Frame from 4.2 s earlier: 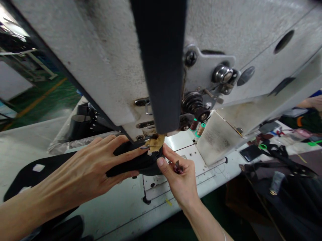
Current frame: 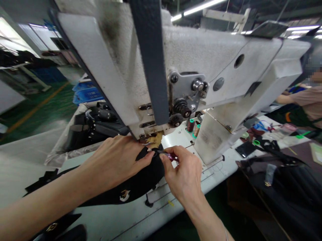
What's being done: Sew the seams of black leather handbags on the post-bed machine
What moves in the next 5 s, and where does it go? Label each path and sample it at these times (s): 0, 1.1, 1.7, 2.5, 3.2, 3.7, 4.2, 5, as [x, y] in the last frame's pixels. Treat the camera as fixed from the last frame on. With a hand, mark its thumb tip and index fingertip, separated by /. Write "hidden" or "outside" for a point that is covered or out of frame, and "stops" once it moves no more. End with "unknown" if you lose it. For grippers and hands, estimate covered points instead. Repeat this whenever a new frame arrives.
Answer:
black leather handbag: [98, 187] [89, 184] [85, 182] [97, 183] [100, 186] [95, 182] [97, 197] [112, 200]
pink thread snips: [171, 156] [170, 155] [172, 155] [179, 160] [175, 153] [175, 149] [176, 148] [179, 156]
left hand: [151, 151]/[146, 148] [142, 167]/[155, 156] [143, 164]/[154, 156] [141, 166]/[152, 153] [133, 164]/[146, 147] [138, 166]/[151, 148] [139, 169]/[148, 149] [140, 173]/[151, 149]
right hand: [165, 156]/[164, 155] [166, 156]/[165, 154] [166, 156]/[165, 156] [159, 156]/[162, 148] [154, 152]/[163, 146] [154, 152]/[162, 144] [154, 151]/[160, 142] [159, 157]/[163, 145]

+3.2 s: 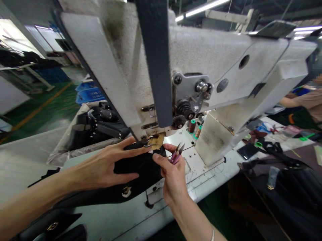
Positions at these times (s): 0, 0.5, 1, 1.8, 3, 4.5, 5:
black leather handbag: [101, 187] [96, 183] [98, 199] [112, 202] [147, 195] [154, 208] [160, 209]
pink thread snips: [177, 155] [178, 152] [178, 151] [181, 160] [190, 160] [194, 162] [194, 162]
left hand: [134, 166]/[147, 148] [139, 167]/[152, 150] [140, 170]/[150, 150] [141, 175]/[153, 151] [159, 182]/[157, 152] [160, 161]/[135, 136] [168, 170]/[153, 148]
right hand: [155, 154]/[165, 147] [156, 153]/[163, 145] [156, 152]/[162, 144] [161, 159]/[165, 147] [187, 163]/[187, 157] unknown

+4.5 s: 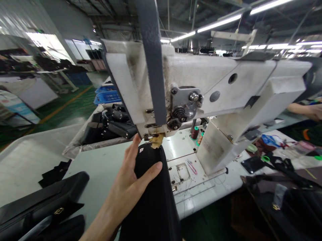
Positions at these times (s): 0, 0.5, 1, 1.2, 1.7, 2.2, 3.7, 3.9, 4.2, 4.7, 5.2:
black leather handbag: [148, 201] [153, 204] [155, 202] [155, 198] [154, 192] [154, 188] [156, 187] [156, 183] [155, 175] [153, 166] [154, 160]
left hand: [158, 159]/[140, 135] [165, 169]/[154, 147] [163, 186]/[157, 154] [162, 185]/[156, 154] [167, 180]/[161, 153] [165, 168]/[155, 147] [172, 196]/[157, 167] [172, 192]/[156, 165] [171, 183]/[156, 159] [168, 171]/[155, 150] [165, 161]/[155, 145]

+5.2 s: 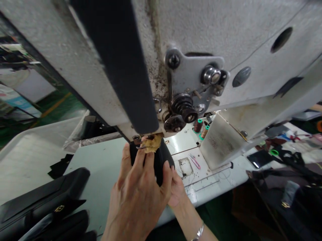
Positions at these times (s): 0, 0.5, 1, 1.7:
black leather handbag: [152, 162] [152, 159] [153, 161] [150, 172]
left hand: [165, 164]/[152, 144] [161, 156]/[154, 143] unknown
right hand: [171, 165]/[160, 163] [168, 160]/[158, 158] [171, 154]/[168, 156] [160, 156]/[163, 151]

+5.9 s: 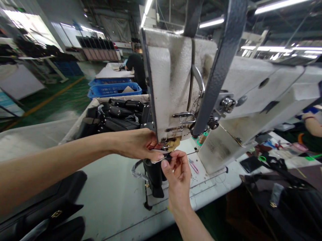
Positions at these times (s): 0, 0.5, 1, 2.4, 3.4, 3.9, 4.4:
black leather handbag: [154, 173] [154, 170] [154, 170] [158, 169] [159, 169] [154, 160] [154, 162]
right hand: [165, 161]/[172, 157] [165, 162]/[170, 157] [164, 159]/[169, 159] [168, 160]/[178, 156] [166, 161]/[170, 146] [169, 158]/[169, 144] [162, 155]/[166, 144]

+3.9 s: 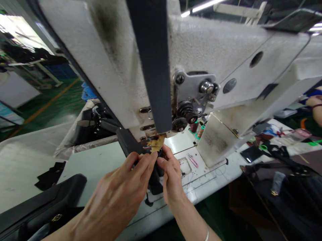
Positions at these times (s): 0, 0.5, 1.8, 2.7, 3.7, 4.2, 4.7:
black leather handbag: [142, 161] [143, 162] [119, 173] [113, 184] [108, 184] stops
right hand: [159, 158]/[160, 142] [151, 155]/[157, 142] [156, 154]/[159, 145] [161, 155]/[164, 147] [162, 161]/[166, 148] [161, 161]/[166, 149] [158, 157]/[167, 148]

